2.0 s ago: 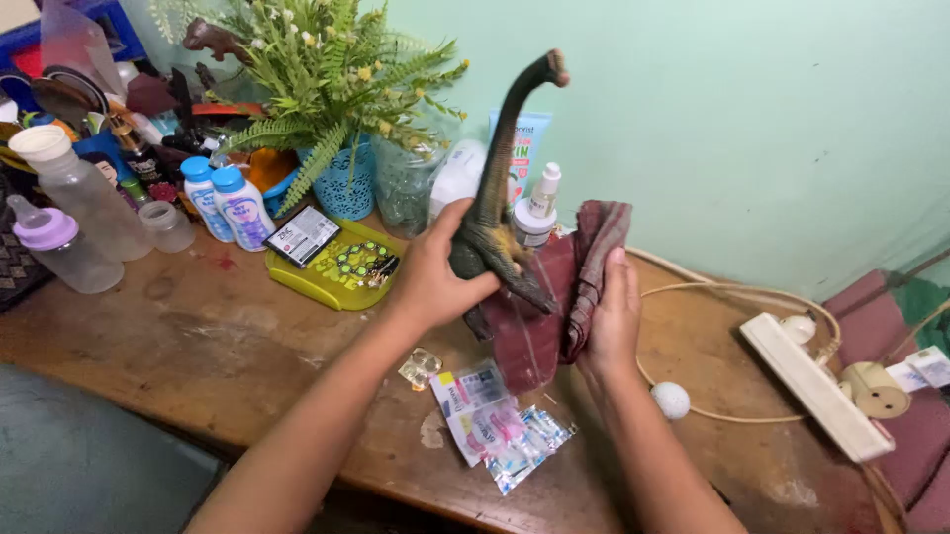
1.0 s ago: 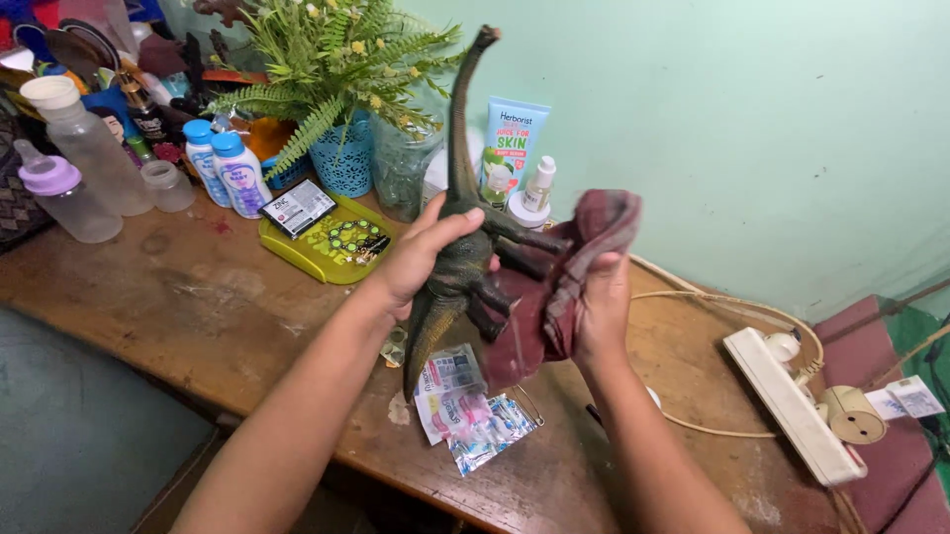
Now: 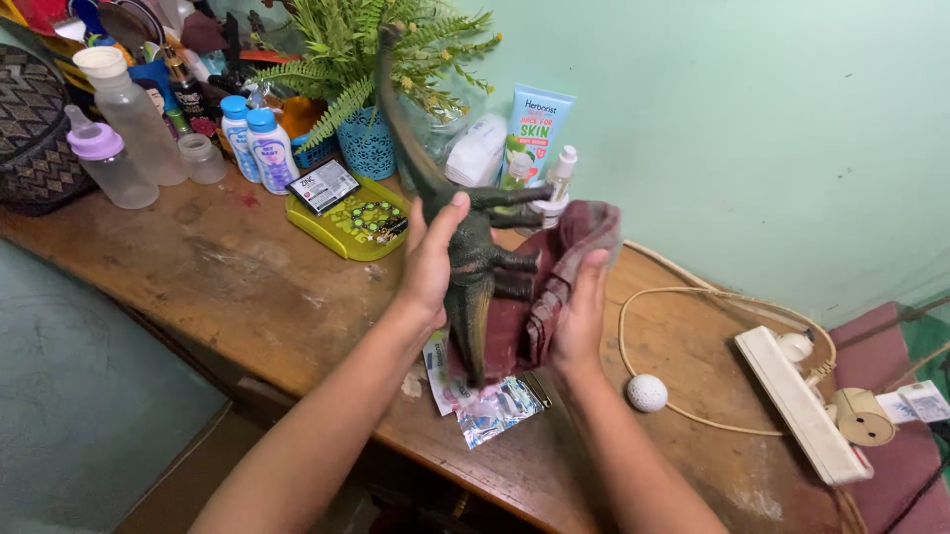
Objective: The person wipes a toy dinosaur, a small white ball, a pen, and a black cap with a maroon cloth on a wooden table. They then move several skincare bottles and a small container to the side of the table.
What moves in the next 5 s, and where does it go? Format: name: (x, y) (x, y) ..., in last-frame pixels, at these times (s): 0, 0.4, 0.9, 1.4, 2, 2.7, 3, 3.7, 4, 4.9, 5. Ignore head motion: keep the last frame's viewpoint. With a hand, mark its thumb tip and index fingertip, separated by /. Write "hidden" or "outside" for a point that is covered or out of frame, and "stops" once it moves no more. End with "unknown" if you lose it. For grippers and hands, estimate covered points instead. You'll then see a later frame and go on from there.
dark green long-necked toy dinosaur: (468, 245) (459, 222) (445, 205) (425, 182) (399, 185) (439, 209) (443, 207) (451, 224) (459, 228) (455, 197) (464, 200)
maroon striped cloth: (549, 285) (498, 296) (485, 309) (485, 300) (490, 308) (503, 261) (492, 254) (498, 271) (515, 278) (549, 369) (604, 375)
left hand: (461, 193)/(452, 188) (463, 191)/(410, 189) (417, 157)/(385, 171) (375, 141)/(375, 150) (346, 140)/(342, 161) (411, 182)/(393, 178) (425, 181)/(402, 182) (411, 184)/(401, 194) (417, 185)/(410, 198) (444, 170)/(389, 157) (469, 175)/(406, 161)
right hand: (604, 244)/(598, 223) (485, 303)/(518, 266) (478, 301)/(505, 259) (504, 322)/(506, 291) (510, 324)/(511, 304) (492, 284)/(519, 246) (493, 280)/(508, 244) (512, 302)/(516, 260) (526, 309)/(532, 269) (539, 334)/(559, 290) (547, 312)/(572, 266)

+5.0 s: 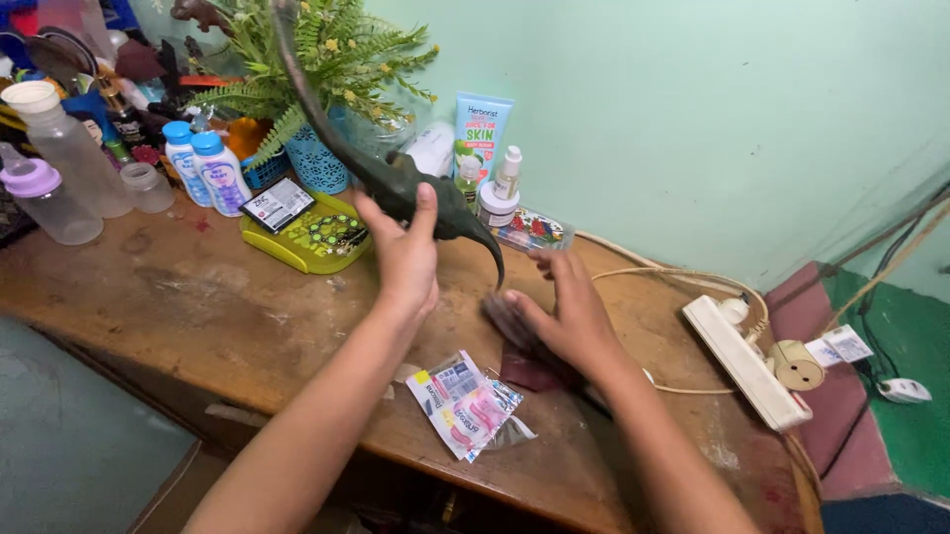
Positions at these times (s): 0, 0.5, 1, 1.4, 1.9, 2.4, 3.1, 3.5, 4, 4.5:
dark green long-necked toy dinosaur: (420, 199) (542, 229) (631, 243) (634, 243) (638, 241) (621, 213) (653, 245) (652, 254) (641, 252) (629, 252)
left hand: (422, 174)/(360, 167) (568, 213)/(507, 197) (627, 225)/(589, 212) (606, 192)/(596, 223) (637, 212)/(600, 215) (649, 223)/(604, 169) (648, 268)/(664, 228) (647, 259)/(667, 231) (630, 258)/(639, 231) (618, 257)/(630, 228)
right hand: (510, 297)/(528, 252) (556, 270)/(570, 216) (629, 265)/(646, 225) (640, 269)/(648, 232) (639, 265)/(651, 228) (632, 248)/(643, 216) (677, 234)/(684, 224) (678, 243)/(684, 245) (665, 239)/(673, 244) (651, 237)/(661, 244)

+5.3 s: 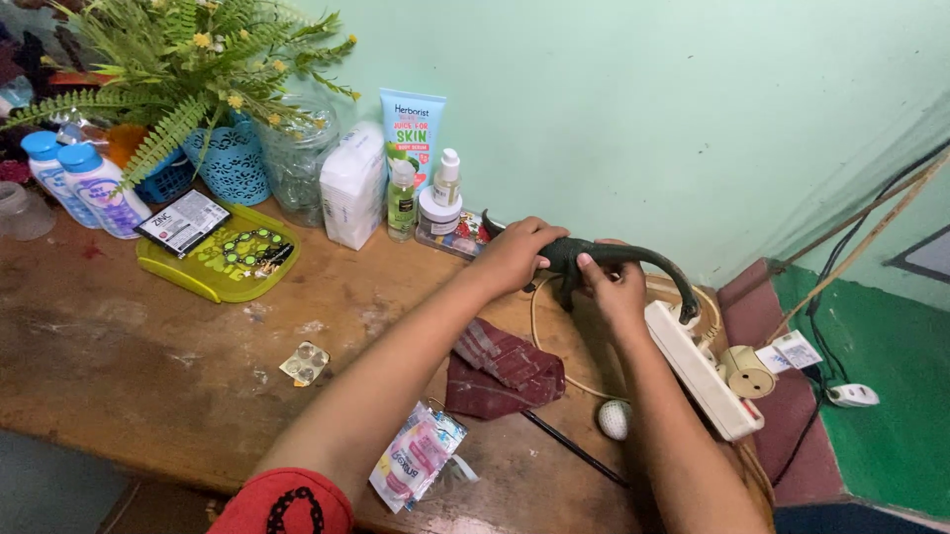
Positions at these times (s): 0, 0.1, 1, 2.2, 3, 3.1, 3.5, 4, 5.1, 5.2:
dark green long-necked toy dinosaur: (564, 255) (563, 254) (554, 250) (544, 249) stops
maroon striped cloth: (502, 372) (502, 372) (502, 372) (502, 372) (473, 328) (471, 312) (436, 300) (448, 301) (421, 305) (424, 303)
small white ball: (615, 420) (615, 420) (615, 420) (545, 348) (434, 313) (435, 306) (430, 302) (425, 298) (396, 298) (398, 298)
left hand: (550, 261)/(566, 232) (550, 261)/(565, 230) (536, 272)/(551, 230) (563, 384)/(568, 317) (450, 336)/(443, 284) (451, 330)/(442, 276) (429, 315)/(421, 286) (430, 316)/(426, 279) (408, 307)/(394, 268) (404, 311)/(395, 279)
right hand: (582, 256)/(598, 244) (583, 254)/(598, 239) (572, 308)/(581, 308) (538, 333)/(561, 315) (488, 295)/(492, 283) (471, 284)/(478, 270) (434, 278)/(442, 267) (458, 255)/(459, 260) (415, 264)/(430, 261) (421, 257)/(434, 253)

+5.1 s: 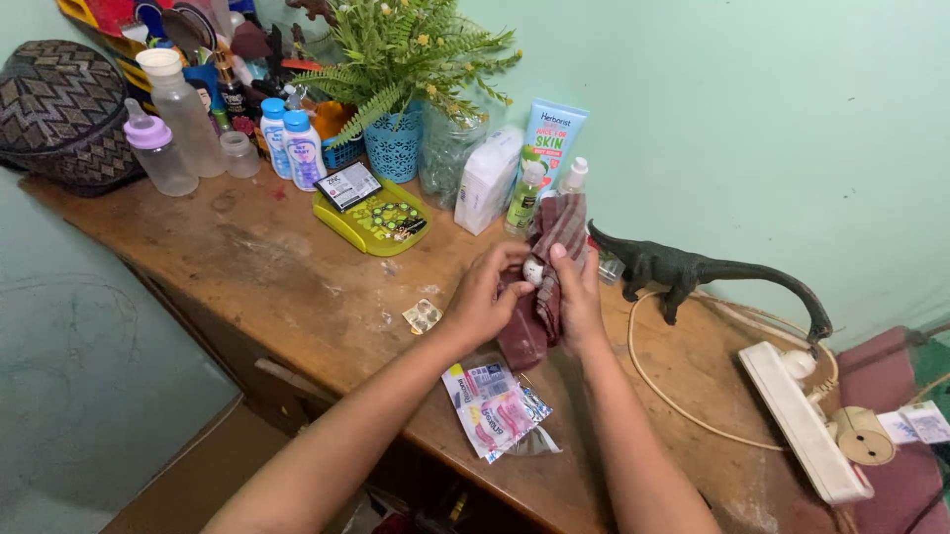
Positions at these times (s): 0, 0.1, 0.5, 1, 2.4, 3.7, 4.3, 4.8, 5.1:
maroon striped cloth: (546, 285) (547, 285) (548, 281) (541, 279) (531, 268) (521, 279) (535, 281) (570, 300) (594, 310)
small white ball: (533, 270) (534, 270) (527, 272) (528, 274) (452, 225) (384, 185) stops
pink and white plastic sachet: (491, 408) (491, 408) (491, 408) (491, 408) (491, 408) (491, 408) (491, 408) (491, 408) (476, 371)
left hand: (536, 284)/(533, 246) (532, 286)/(531, 257) (528, 296)/(527, 253) (524, 296)/(529, 262) (458, 254)/(455, 214) (387, 199)/(380, 175) (428, 235)/(424, 216) (480, 365)/(494, 333) (475, 344)/(488, 315)
right hand: (554, 245)/(563, 247) (558, 242)/(567, 242) (555, 244)/(575, 247) (550, 250)/(561, 248) (538, 243)/(571, 236) (515, 265)/(543, 253) (528, 257)/(558, 245) (566, 276)/(598, 264) (592, 285)/(624, 273)

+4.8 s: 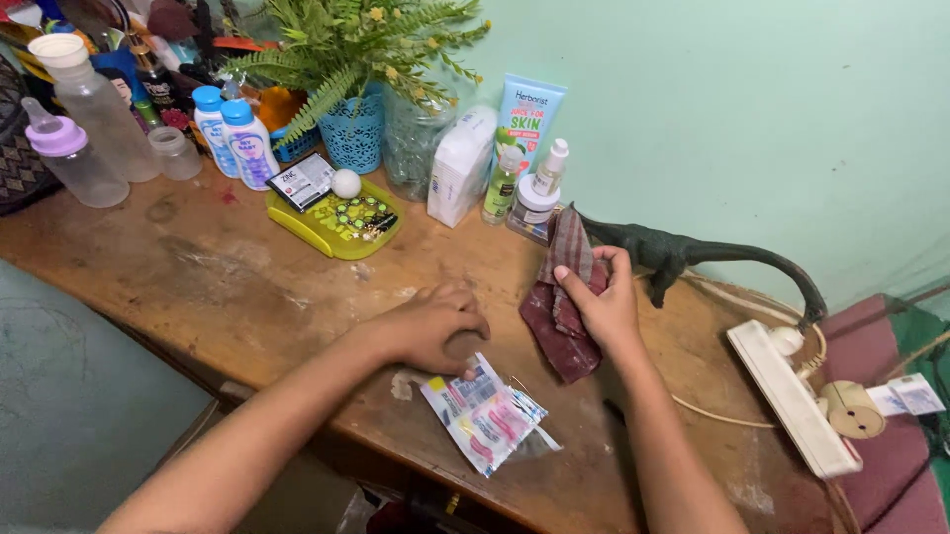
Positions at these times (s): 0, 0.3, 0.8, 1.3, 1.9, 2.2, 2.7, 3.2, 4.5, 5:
maroon striped cloth: (564, 301) (589, 310) (623, 318) (665, 321) (665, 331) (626, 357) (607, 356) (580, 342) (567, 326) (571, 334)
black pen: (615, 412) (615, 412) (615, 412) (615, 412) (658, 436) hidden hidden hidden (515, 270) (520, 255)
pink and white plastic sachet: (479, 414) (470, 385) (487, 333) (530, 375) stops
left hand: (473, 378)/(484, 340) (465, 353)/(477, 319) (456, 297)/(467, 279) (603, 403)/(605, 385) (615, 384)/(608, 374) (602, 325)/(590, 312) (556, 314)/(562, 310) (520, 296)/(527, 293) (504, 247)/(504, 274) (522, 269)/(531, 274)
right hand: (557, 273)/(589, 257) (585, 281)/(618, 265) (619, 292)/(654, 278) (669, 293)/(707, 276) (678, 309)/(684, 289) (650, 312)/(626, 286) (596, 327)/(600, 280) (569, 331)/(569, 280) (562, 319)/(566, 272) (568, 312)/(574, 269)

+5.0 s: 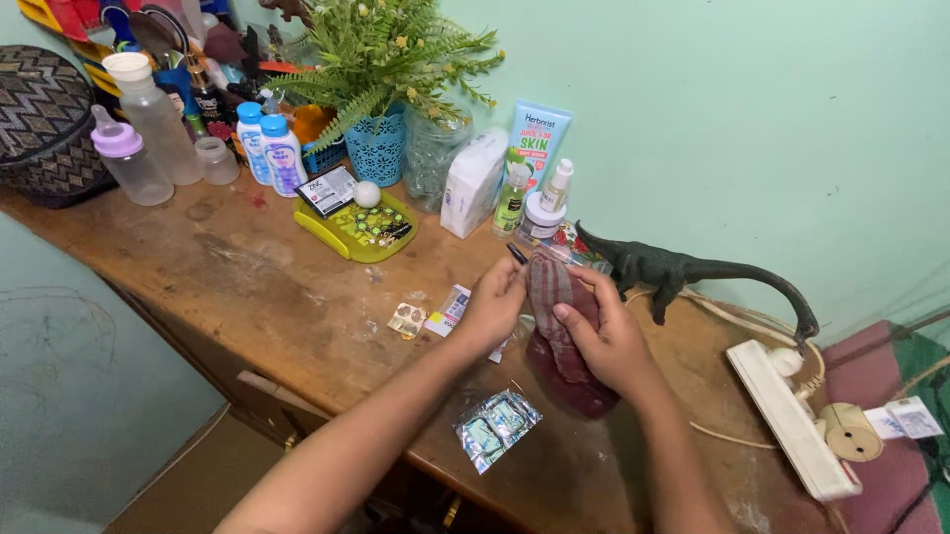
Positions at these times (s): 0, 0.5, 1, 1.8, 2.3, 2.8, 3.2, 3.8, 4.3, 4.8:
maroon striped cloth: (564, 332) (588, 322) (584, 283) (580, 293) (576, 287) (565, 295) (559, 296) (556, 292) (565, 299) (594, 274)
black pen: (520, 257) (504, 260) hidden hidden hidden hidden hidden (498, 289) (528, 277) (519, 265)
left hand: (522, 273)/(531, 278) (479, 237)/(488, 236) (549, 281)/(554, 301) (549, 294)/(551, 296) (541, 290)/(549, 303) (531, 293)/(541, 290) (525, 285)/(527, 297) (519, 288)/(520, 285) (522, 278)/(518, 281) (500, 270)/(501, 270)
right hand: (562, 312)/(569, 272) (587, 301)/(598, 263) (589, 262)/(610, 230) (576, 271)/(600, 240) (565, 274)/(601, 235) (557, 270)/(580, 240) (553, 269)/(573, 238) (549, 270)/(568, 234) (557, 258)/(570, 237) (606, 240)/(624, 228)

